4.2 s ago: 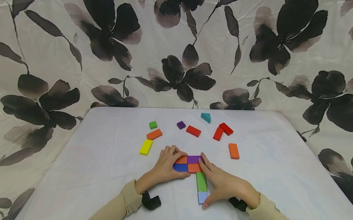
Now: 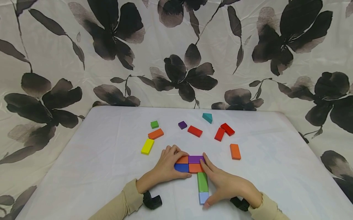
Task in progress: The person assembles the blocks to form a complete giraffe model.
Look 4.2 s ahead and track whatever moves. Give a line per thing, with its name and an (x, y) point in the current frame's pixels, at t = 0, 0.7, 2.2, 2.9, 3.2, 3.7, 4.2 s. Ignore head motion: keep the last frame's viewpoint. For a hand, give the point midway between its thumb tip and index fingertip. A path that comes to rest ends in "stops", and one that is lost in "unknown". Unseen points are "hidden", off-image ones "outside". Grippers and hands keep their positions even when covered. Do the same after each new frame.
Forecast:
yellow rectangular block: (148, 147) (148, 147) (157, 178) (173, 185) (175, 183) stops
left hand: (185, 164) (184, 164) (156, 180) (171, 184) (172, 179) (176, 175) (176, 175)

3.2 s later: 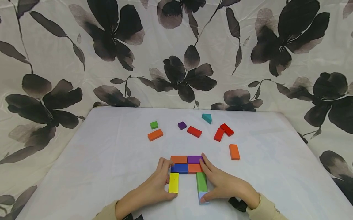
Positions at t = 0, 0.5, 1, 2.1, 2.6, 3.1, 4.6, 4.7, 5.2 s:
left hand: (172, 179) (175, 175) (176, 175) (174, 160) (185, 164) (185, 165) (180, 125) (179, 126) (173, 129)

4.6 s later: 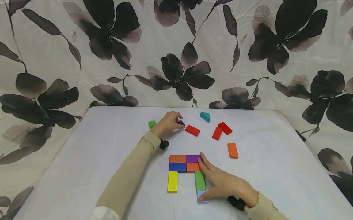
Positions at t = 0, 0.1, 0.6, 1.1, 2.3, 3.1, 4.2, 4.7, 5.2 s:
small dark purple square block: (180, 123) (180, 123) (173, 126) (159, 156) (169, 200) (171, 197) stops
left hand: (178, 123) (177, 124) (170, 127) (157, 157) (164, 199) (168, 195) (169, 193) (169, 191) (171, 163)

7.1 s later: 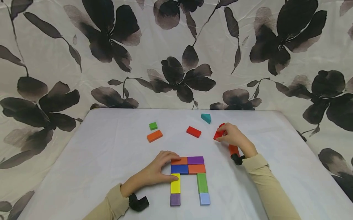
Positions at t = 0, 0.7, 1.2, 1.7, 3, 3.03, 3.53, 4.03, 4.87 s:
red rectangular block: (218, 134) (213, 149) (210, 158) stops
right hand: (211, 134) (205, 152) (203, 159) (200, 159) (201, 157) (202, 157) (194, 178) stops

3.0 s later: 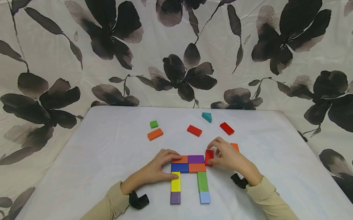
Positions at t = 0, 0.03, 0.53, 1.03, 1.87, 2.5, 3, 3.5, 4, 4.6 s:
red rectangular block: (227, 128) (227, 128) (227, 128) (227, 128) (227, 128) (227, 128) (226, 129) (221, 133) (212, 139) (209, 142)
right hand: (202, 156) (202, 156) (194, 177) (192, 179) (192, 178) (209, 138) (220, 129) (214, 133) (204, 138) (202, 141)

